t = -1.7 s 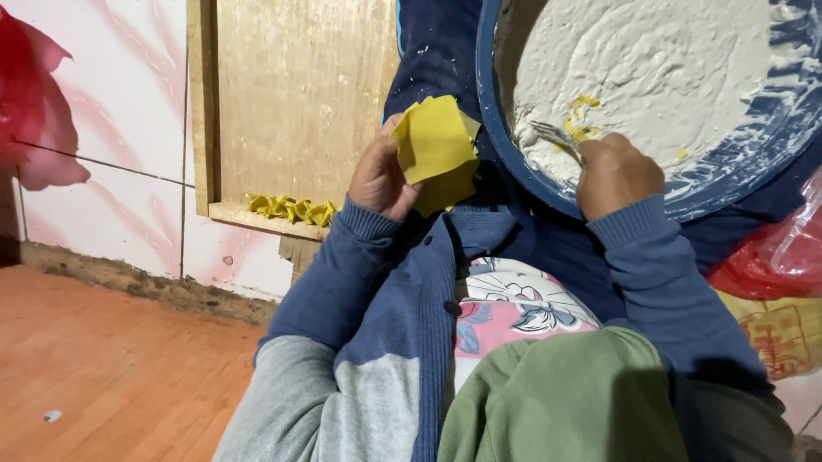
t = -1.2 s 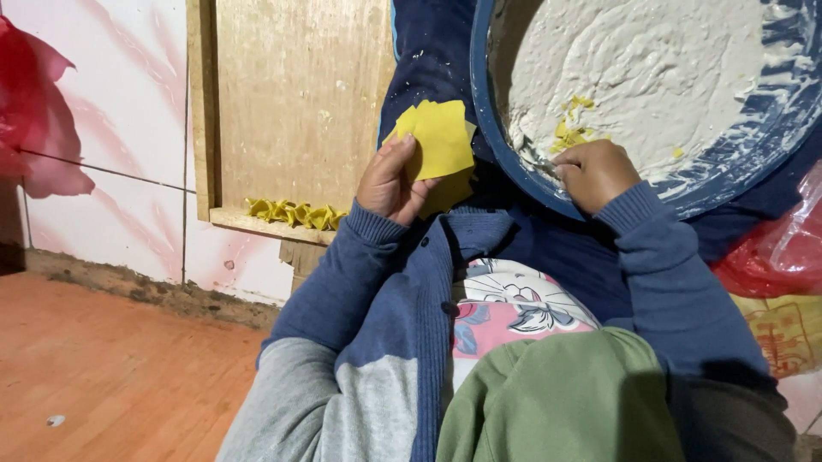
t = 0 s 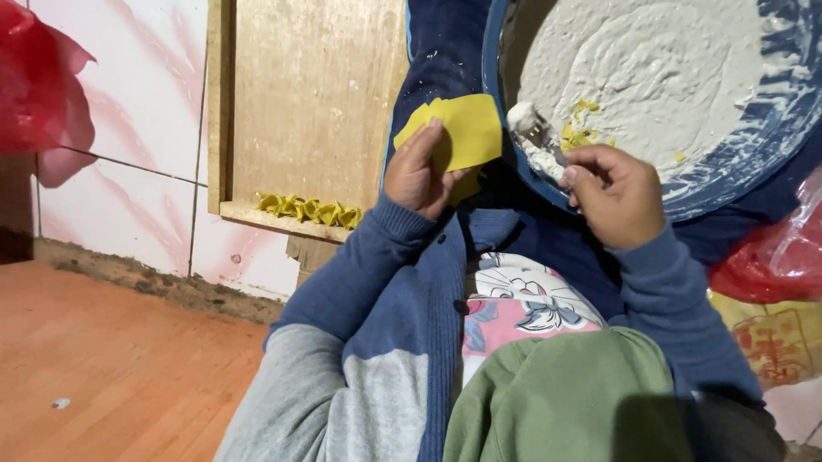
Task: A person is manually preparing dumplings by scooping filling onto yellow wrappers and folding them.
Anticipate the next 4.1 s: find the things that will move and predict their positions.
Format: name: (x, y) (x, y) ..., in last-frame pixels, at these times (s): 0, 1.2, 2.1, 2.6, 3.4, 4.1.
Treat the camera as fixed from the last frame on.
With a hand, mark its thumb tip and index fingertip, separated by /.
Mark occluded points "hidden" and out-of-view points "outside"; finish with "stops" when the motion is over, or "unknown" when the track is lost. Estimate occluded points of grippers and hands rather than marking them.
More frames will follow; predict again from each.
metal fork: (547, 144) (560, 146) (574, 122) (513, 157) (578, 134) (567, 139)
yellow dumpling wrapper: (466, 131) (464, 129) (468, 122) (475, 128) (445, 126) (447, 130)
left hand: (433, 128)/(443, 120) (429, 121)/(448, 127) (423, 121)/(458, 108) (438, 122)/(459, 108) (399, 121)/(433, 108) (404, 123)/(435, 114)
right hand: (571, 171)/(565, 155) (594, 163)/(587, 148) (611, 147)/(603, 128) (536, 167)/(528, 161) (612, 155)/(609, 144) (598, 148)/(592, 136)

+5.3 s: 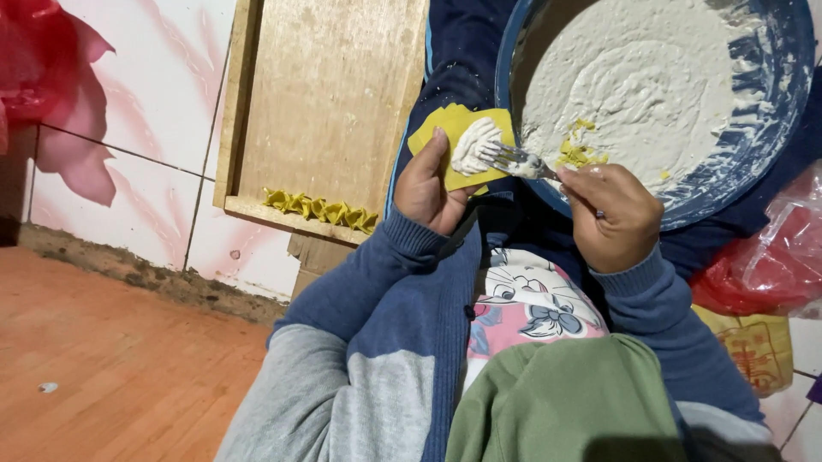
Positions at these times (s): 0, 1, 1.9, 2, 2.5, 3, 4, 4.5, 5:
metal fork: (534, 167) (539, 171) (571, 118) (577, 114) (586, 96) (579, 91) (517, 171) (512, 163) (511, 175)
yellow dumpling wrapper: hidden (476, 142) (493, 142) (495, 142) (525, 171) (519, 151) (476, 126) (477, 128) (466, 126)
right hand: (562, 172)/(557, 170) (568, 178)/(565, 174) (537, 161)/(540, 152) (541, 159)/(544, 150) (575, 139)/(574, 135) (605, 137)/(593, 107) (561, 196)/(541, 170) (555, 186)/(533, 164) (553, 200)/(534, 177)

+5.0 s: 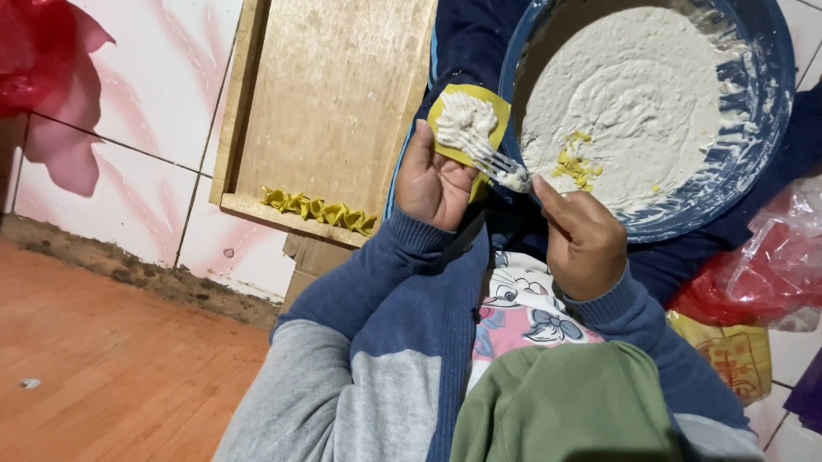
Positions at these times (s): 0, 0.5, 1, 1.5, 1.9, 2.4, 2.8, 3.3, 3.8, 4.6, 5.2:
metal fork: (514, 175) (541, 166) (566, 168) (594, 167) (563, 141) (529, 151) (533, 142) (545, 149) (543, 145) (593, 99) (581, 198)
yellow dumpling wrapper: (467, 124) (486, 149) (485, 154) (497, 168) (499, 177) (504, 183) (506, 194) (511, 180) (518, 193) (529, 198) (528, 171)
left hand: (418, 127)/(451, 111) (441, 133)/(469, 135) (441, 134)/(477, 131) (465, 124)/(492, 143) (483, 125)/(508, 148) (489, 120)/(513, 148) (499, 126)/(525, 154) (491, 117)/(523, 153) (504, 127)/(529, 167) (504, 130)/(540, 160) (486, 114)/(537, 145)
right hand: (554, 201)/(537, 177) (598, 190)/(567, 162) (604, 186)/(592, 166) (625, 160)/(606, 167) (627, 128)/(592, 123) (554, 130)/(547, 124) (570, 112)/(555, 109) (585, 116)/(571, 110) (579, 114)/(566, 111) (638, 53)/(631, 68) (565, 203)/(567, 185)

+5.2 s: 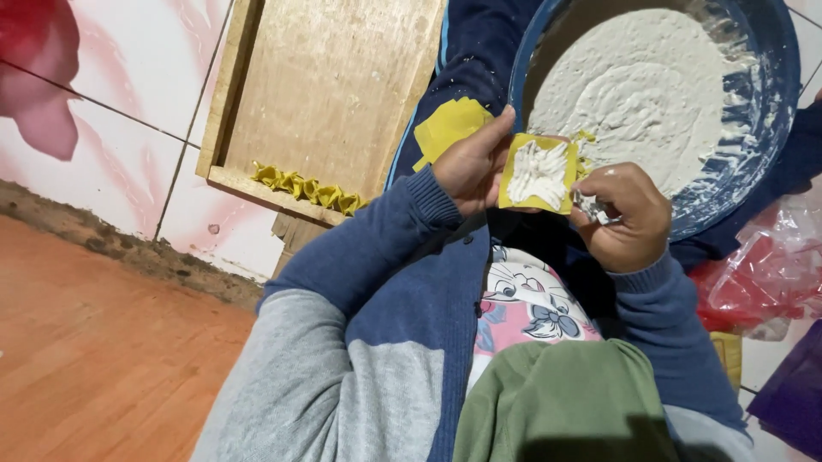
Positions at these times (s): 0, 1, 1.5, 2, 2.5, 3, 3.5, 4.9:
metal fork: (590, 204) (585, 197) (609, 192) (585, 201) (571, 206) (576, 199) (604, 171) (540, 198)
yellow dumpling wrapper: (538, 173) (530, 195) (536, 173) (535, 180) (531, 188) (536, 186) (544, 189) (534, 188)
left hand: (503, 111)/(550, 148) (544, 135)/(567, 181) (514, 171)/(542, 155) (526, 178)/(540, 158) (533, 190)/(533, 166) (520, 181)/(532, 167) (519, 188)/(532, 169) (517, 204)/(531, 165)
right hand: (572, 208)/(578, 190) (550, 185)/(562, 173) (561, 188)/(573, 172) (541, 182)/(549, 181) (535, 192)/(544, 190) (551, 189)/(557, 180) (562, 193)/(559, 191) (558, 198)/(541, 181)

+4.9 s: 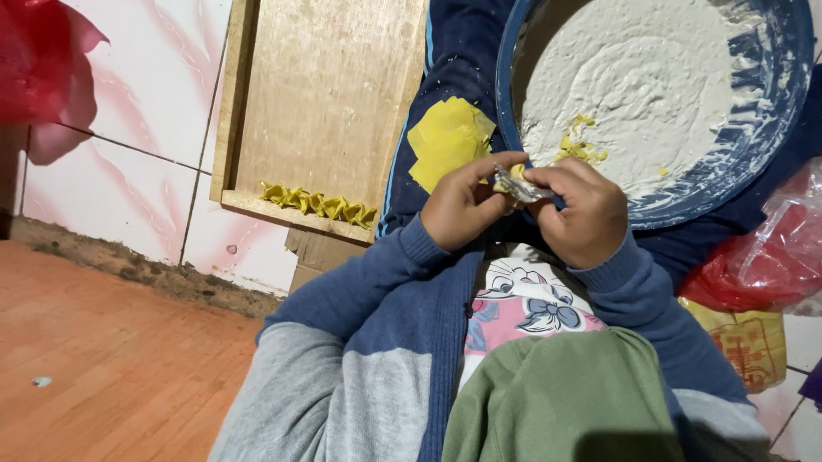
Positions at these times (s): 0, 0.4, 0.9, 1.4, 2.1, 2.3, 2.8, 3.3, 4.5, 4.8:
metal fork: (529, 190) (583, 151) (615, 155) (615, 156) (607, 154) (599, 152) (596, 157) (578, 169) (567, 162) (562, 179)
yellow dumpling wrapper: (510, 184) (363, 143) (241, 157) (244, 165) (245, 191) stops
left hand: (510, 197)/(519, 156) (381, 145)/(368, 134) (243, 156)/(240, 164) (251, 163)/(245, 171) (404, 157)/(403, 144) (450, 192)/(449, 186) (438, 194)/(440, 188) (426, 134)/(437, 129) (445, 137)/(455, 126) (444, 136)/(453, 126)
right hand: (548, 187)/(527, 173) (569, 179)/(567, 166) (587, 176)/(584, 169) (585, 176)/(582, 167) (587, 180)/(584, 170) (601, 183)/(600, 168) (627, 181)/(619, 164) (612, 193)/(596, 177) (588, 181)/(579, 168) (583, 190)/(572, 176)

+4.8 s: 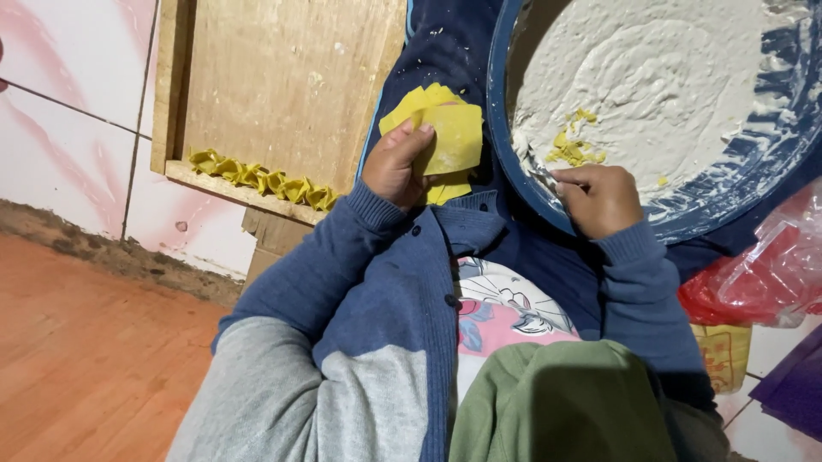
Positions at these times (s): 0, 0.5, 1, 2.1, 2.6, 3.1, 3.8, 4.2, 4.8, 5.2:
metal fork: (545, 176) (568, 164) (544, 165) (555, 162) (569, 169) (567, 183) (577, 147) (531, 159) (530, 175) (545, 158)
yellow dumpling wrapper: (448, 139) (461, 140) (515, 141) (502, 136) (498, 135) (505, 178) (503, 113) (507, 110) (486, 106) (497, 121)
left hand: (431, 122)/(440, 113) (432, 132)/(438, 127) (479, 120)/(494, 116) (467, 114)/(483, 124) (456, 114)/(470, 115) (486, 144)/(487, 169) (468, 114)/(490, 101) (474, 114)/(482, 102) (451, 104)/(467, 94) (463, 111)/(485, 98)
right hand: (564, 188)/(555, 174) (579, 189)/(578, 174) (553, 181)/(558, 179) (585, 175)/(582, 180) (593, 187)/(596, 191) (630, 186)/(615, 181) (592, 184)/(598, 166) (544, 192)/(547, 174) (550, 210)/(551, 193) (565, 185)/(567, 173)

